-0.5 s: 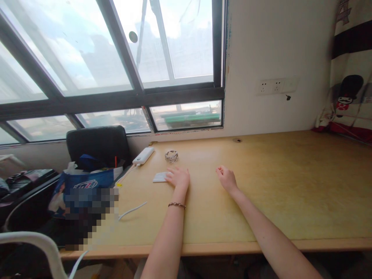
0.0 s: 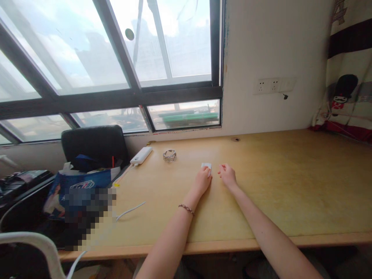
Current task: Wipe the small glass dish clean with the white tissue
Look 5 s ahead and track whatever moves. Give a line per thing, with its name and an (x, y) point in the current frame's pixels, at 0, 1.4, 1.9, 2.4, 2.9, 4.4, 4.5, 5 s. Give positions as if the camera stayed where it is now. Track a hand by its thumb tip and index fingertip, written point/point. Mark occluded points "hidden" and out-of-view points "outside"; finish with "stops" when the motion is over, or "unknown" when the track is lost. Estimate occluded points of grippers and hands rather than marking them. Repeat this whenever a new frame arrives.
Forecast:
small glass dish: (169, 156) (169, 156) (169, 156) (169, 156) (169, 156) (173, 153) (180, 150) (220, 161)
white tissue: (206, 167) (213, 166) (215, 165) (215, 166) (213, 170) (210, 172) (213, 170) (223, 167)
left hand: (211, 176)/(212, 173) (209, 167)/(211, 168) (215, 170)/(214, 172) (209, 167)/(210, 168) (211, 168)/(211, 165) (176, 159)/(176, 157) (183, 159)/(183, 155) (222, 175)/(220, 165)

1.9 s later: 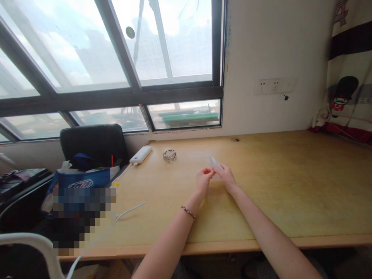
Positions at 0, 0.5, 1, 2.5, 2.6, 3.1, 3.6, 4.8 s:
small glass dish: (169, 156) (169, 156) (169, 156) (173, 153) (180, 150) (220, 161) (215, 167) (212, 168)
white tissue: (216, 165) (216, 166) (214, 170) (210, 173) (214, 170) (224, 168) (217, 172) (217, 174)
left hand: (216, 170)/(214, 173) (209, 167)/(210, 168) (211, 168)/(211, 165) (176, 159)/(176, 157) (183, 159)/(183, 155) (222, 176)/(220, 166) (215, 171)/(215, 170) (214, 174)/(212, 171)
right hand: (214, 167)/(213, 166) (223, 164)/(222, 164) (220, 163)/(217, 165) (217, 167)/(217, 173) (221, 164)/(219, 170) (225, 165)/(223, 165) (222, 164)/(220, 164) (220, 167)/(220, 171)

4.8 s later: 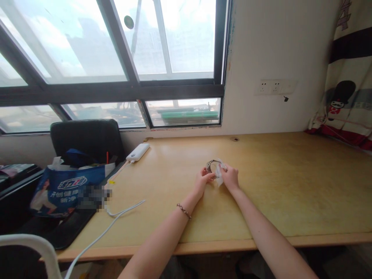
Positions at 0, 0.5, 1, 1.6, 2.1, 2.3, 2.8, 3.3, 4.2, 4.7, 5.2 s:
white tissue: (219, 174) (217, 179) (220, 175) (217, 178) (218, 177) (215, 178) (218, 177) (217, 177) (216, 182) stops
left hand: (214, 174)/(212, 170) (216, 170)/(217, 168) (208, 166)/(213, 166) (210, 168)/(216, 167) (211, 168)/(216, 168) (208, 166)/(216, 172) (217, 173)/(216, 166) (204, 164)/(212, 166) (211, 169)/(215, 169) unknown

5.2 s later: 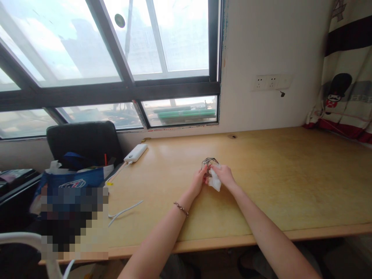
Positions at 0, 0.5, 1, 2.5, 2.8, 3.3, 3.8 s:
white tissue: (214, 179) (215, 174) (217, 173) (221, 166) (222, 160) (219, 163) (211, 158)
left hand: (207, 166)/(213, 168) (205, 165)/(212, 174) (206, 167)/(214, 174) (218, 177)/(213, 165) (209, 166)/(218, 174) (202, 165)/(205, 165) (203, 165)/(203, 160)
right hand: (213, 165)/(214, 172) (213, 166)/(214, 165) (215, 162)/(215, 166) (220, 164)/(217, 162) (222, 160)/(220, 159) (217, 166)/(212, 158) (213, 164)/(211, 154)

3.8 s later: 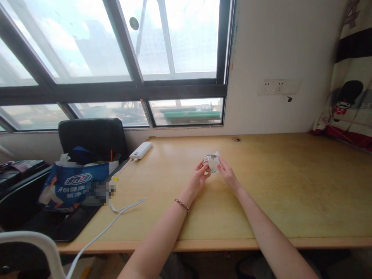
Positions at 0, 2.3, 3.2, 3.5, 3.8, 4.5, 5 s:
small glass dish: (210, 164) (212, 165) (218, 166) (212, 163) (207, 161) (208, 161) (215, 170)
white tissue: (216, 160) (219, 168) (225, 163) (212, 169) (214, 163) (214, 167) (222, 166)
left hand: (208, 166)/(208, 161) (210, 166)/(212, 169) (212, 167)/(217, 169) (207, 164)/(210, 162) (201, 162)/(205, 164) (201, 163)/(203, 165) (209, 169)/(211, 172)
right hand: (218, 165)/(216, 155) (223, 163)/(217, 162) (226, 162)/(221, 159) (213, 172)/(207, 163) (216, 169)/(212, 159) (216, 171)/(210, 161) (225, 163)/(217, 163)

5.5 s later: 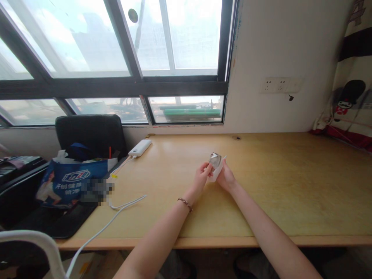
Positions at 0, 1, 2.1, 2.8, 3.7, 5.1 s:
small glass dish: (215, 161) (218, 164) (223, 165) (216, 172) (214, 175) (209, 163)
white tissue: (219, 168) (219, 173) (206, 162) (210, 172) (210, 170) (207, 174)
left hand: (213, 166)/(214, 169) (221, 175)/(221, 165) (203, 169)/(205, 158) (213, 169)/(216, 170) (213, 168)/(214, 167) (210, 165)/(213, 169)
right hand: (226, 159)/(209, 161) (223, 164)/(219, 158) (226, 164)/(227, 162) (216, 163)/(216, 166) (213, 166)/(213, 167) (212, 169)/(215, 163)

